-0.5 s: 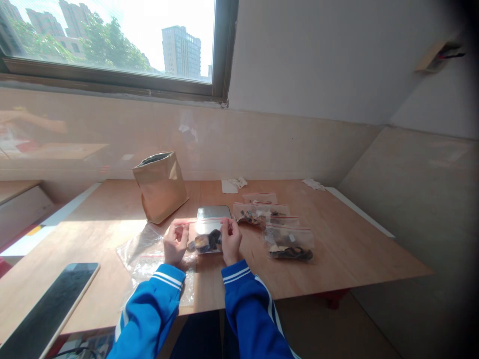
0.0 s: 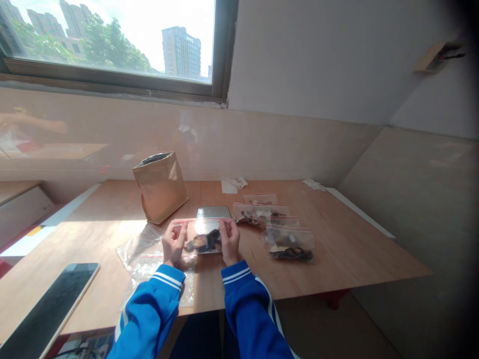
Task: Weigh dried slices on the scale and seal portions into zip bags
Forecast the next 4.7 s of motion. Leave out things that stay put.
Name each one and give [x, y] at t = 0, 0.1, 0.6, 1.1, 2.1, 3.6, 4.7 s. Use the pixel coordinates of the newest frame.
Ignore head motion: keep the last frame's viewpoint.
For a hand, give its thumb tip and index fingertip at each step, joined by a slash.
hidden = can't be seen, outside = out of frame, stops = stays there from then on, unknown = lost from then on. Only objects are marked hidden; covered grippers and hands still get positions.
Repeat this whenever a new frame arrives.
left hand: [187, 225]/[186, 225] [187, 225]/[186, 224] [189, 224]/[189, 223] [187, 223]/[187, 226] [188, 224]/[187, 226] [194, 227]/[195, 227] [197, 228]/[195, 228]

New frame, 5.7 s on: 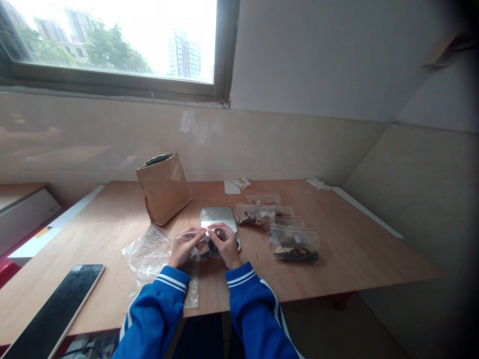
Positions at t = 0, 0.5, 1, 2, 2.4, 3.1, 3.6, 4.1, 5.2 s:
left hand: [205, 233]/[205, 232] [205, 233]/[204, 232] [204, 232]/[203, 231] [199, 229]/[202, 232] [180, 224]/[199, 235] [205, 232]/[206, 231] [204, 232]/[204, 232] [204, 232]/[204, 232] [181, 225]/[202, 233]
right hand: [210, 230]/[209, 230] [209, 231]/[209, 234] [213, 229]/[207, 233] [222, 225]/[212, 236] [233, 224]/[211, 237] [211, 229]/[207, 230] [207, 231]/[207, 232] [207, 230]/[209, 232] [230, 223]/[214, 232]

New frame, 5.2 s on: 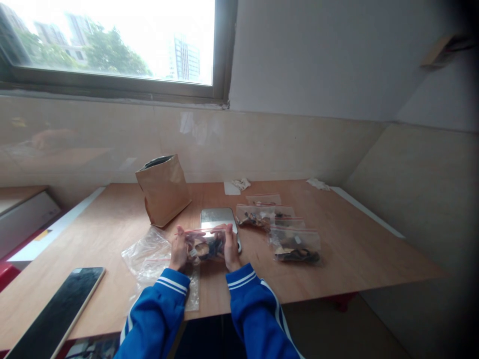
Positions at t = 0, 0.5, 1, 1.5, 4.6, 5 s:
clear zip bag of dried slices: [205, 244] [246, 227] [259, 232] [264, 232] stops
brown paper pouch with red label: [164, 190] [164, 190] [164, 190] [164, 190] [187, 232] [185, 229]
left hand: [181, 227]/[202, 235] [188, 230]/[202, 228] [179, 220]/[167, 209] [167, 216]/[153, 203] [166, 226]/[166, 218] [165, 226]/[165, 217]
right hand: [230, 224]/[214, 234] [266, 207]/[257, 213] [261, 220]/[264, 209] [228, 242]/[224, 222] [177, 251]/[175, 241] [186, 246]/[188, 245]

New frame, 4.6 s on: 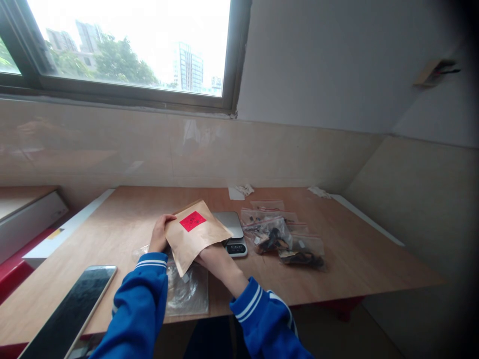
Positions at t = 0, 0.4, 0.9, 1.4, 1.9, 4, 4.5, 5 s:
brown paper pouch with red label: [195, 233] [194, 230] [192, 215] [190, 210] [190, 211] [198, 233] [195, 231] [192, 223]
handful of dried slices: hidden hidden [226, 208] [223, 216] [225, 224] [221, 217] stops
right hand: [188, 251]/[187, 241] [198, 246]/[200, 245] [228, 210]/[224, 206] [222, 215]/[220, 214] [228, 209]/[223, 206] unknown

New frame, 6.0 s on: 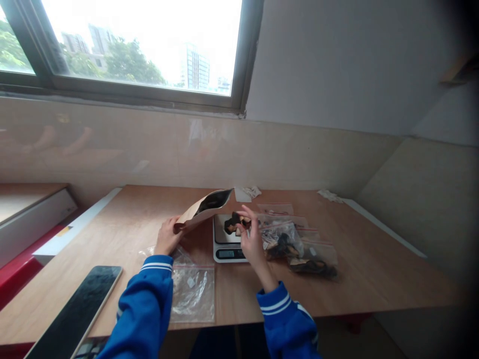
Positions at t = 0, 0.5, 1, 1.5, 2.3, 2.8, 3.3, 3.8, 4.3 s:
handful of dried slices: [243, 225] [225, 233] [227, 232] [226, 233] stops
curled brown dried slice: hidden hidden hidden hidden hidden hidden [237, 251] [247, 272] [245, 279]
right hand: [240, 224]/[242, 207] [230, 235]/[220, 224] [235, 230]/[227, 220] [244, 231]/[234, 220] [221, 231]/[220, 225] [222, 228]/[221, 225] [243, 224]/[239, 220] [241, 235]/[233, 232] [252, 281]/[240, 280]

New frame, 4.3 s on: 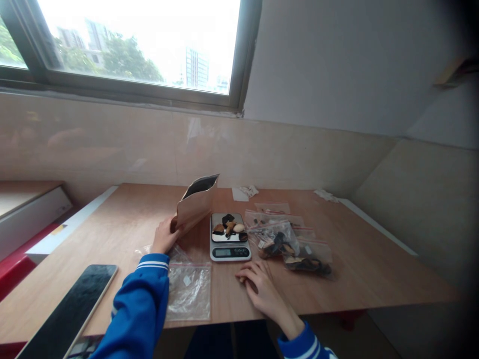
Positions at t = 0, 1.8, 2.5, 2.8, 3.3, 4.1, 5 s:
brown paper pouch with red label: [195, 204] [206, 223] [202, 225] [198, 217] [197, 210] [191, 200] [184, 198]
dark dried slice: hidden hidden hidden hidden [213, 202] [241, 212] [239, 215]

